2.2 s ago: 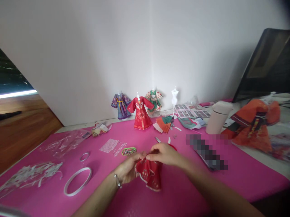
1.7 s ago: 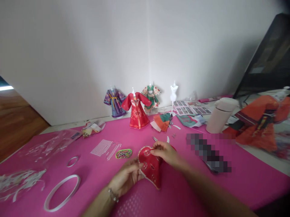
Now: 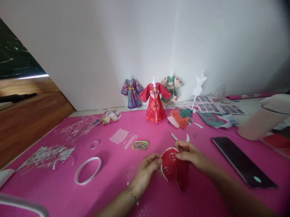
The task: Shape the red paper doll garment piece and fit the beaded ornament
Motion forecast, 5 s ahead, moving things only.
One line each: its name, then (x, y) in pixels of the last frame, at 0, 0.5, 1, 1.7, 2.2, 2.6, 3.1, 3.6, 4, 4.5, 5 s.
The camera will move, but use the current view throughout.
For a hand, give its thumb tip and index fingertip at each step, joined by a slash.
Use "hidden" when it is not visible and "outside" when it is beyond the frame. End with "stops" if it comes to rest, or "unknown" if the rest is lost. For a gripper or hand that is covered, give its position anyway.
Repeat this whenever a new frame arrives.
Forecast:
red doll garment piece with pearl trim: (175, 166) (175, 168) (176, 173) (176, 176) (173, 177) (170, 172) (170, 174) (171, 174) (174, 175) (175, 176) (177, 178)
left hand: (165, 160)/(163, 165) (166, 162)/(163, 167) (168, 160)/(164, 167) (168, 161)/(164, 168) (166, 160)/(161, 166) (160, 156)/(156, 161) (164, 158)/(160, 163) (165, 158)/(160, 164) (168, 160)/(162, 166) (168, 161)/(162, 168) (170, 163)/(165, 170)
right hand: (174, 156)/(178, 154) (171, 154)/(176, 157) (171, 159)/(174, 161) (170, 160)/(172, 165) (170, 156)/(178, 166) (171, 152)/(180, 162) (169, 158)/(176, 165) (168, 158)/(174, 164) (168, 161)/(172, 164) (168, 163)/(171, 164) (168, 163)/(170, 165)

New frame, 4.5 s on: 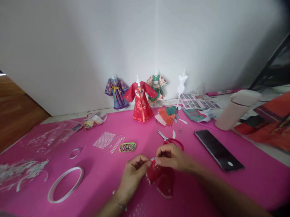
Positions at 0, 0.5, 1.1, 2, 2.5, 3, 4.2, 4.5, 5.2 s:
left hand: (153, 161)/(149, 168) (156, 163)/(151, 170) (157, 165)/(152, 171) (156, 164)/(154, 174) (157, 168)/(154, 174) (155, 165)/(153, 173) (158, 166)/(153, 172) (155, 164)/(151, 171) (157, 168)/(152, 173)
right hand: (154, 163)/(158, 164) (154, 163)/(156, 165) (155, 161)/(156, 162) (156, 159)/(159, 163) (155, 161)/(159, 165) (155, 162)/(158, 166) (154, 162)/(157, 164) (155, 158)/(158, 162) (155, 157)/(158, 162)

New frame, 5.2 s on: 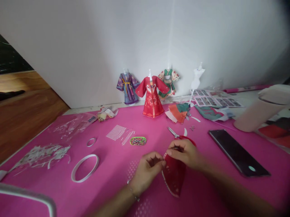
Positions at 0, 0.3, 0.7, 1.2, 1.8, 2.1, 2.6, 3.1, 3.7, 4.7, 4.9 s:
red doll garment piece with pearl trim: (174, 171) (174, 171) (173, 174) (172, 171) (170, 169) (170, 170) (168, 170) (168, 172) (166, 171) (169, 172) (170, 172)
left hand: (168, 162)/(163, 166) (168, 163)/(163, 167) (167, 160)/(163, 166) (164, 159)/(161, 164) (161, 154)/(158, 162) (160, 156)/(158, 162) (162, 154)/(157, 161) (163, 155)/(157, 161) (159, 152)/(155, 159) (163, 155)/(158, 163) (164, 156)/(159, 163)
right hand: (167, 152)/(169, 157) (167, 153)/(169, 157) (166, 157)/(168, 161) (167, 150)/(173, 157) (169, 143)/(180, 154) (166, 147)/(175, 155) (167, 146)/(175, 156) (164, 153)/(170, 159) (165, 153)/(170, 159) stops

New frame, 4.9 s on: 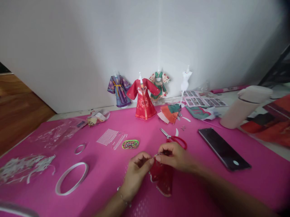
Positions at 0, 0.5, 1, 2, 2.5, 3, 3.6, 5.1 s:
red doll garment piece with pearl trim: (162, 174) (163, 173) (163, 173) (162, 166) (162, 165) (162, 167) (162, 168) (158, 166)
left hand: (155, 159)/(151, 166) (156, 160)/(152, 166) (158, 161)/(153, 166) (161, 166)/(158, 168) (157, 159)/(153, 163) (156, 157)/(152, 164) (158, 159)/(153, 165) (157, 158)/(150, 163)
right hand: (156, 158)/(160, 161) (157, 158)/(162, 161) (156, 159)/(159, 159) (158, 147)/(162, 151) (159, 148)/(162, 150) unknown

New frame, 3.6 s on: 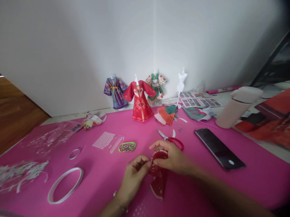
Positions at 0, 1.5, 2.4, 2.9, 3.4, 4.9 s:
red doll garment piece with pearl trim: (159, 171) (155, 169) (155, 172) (155, 172) (155, 172) (157, 176)

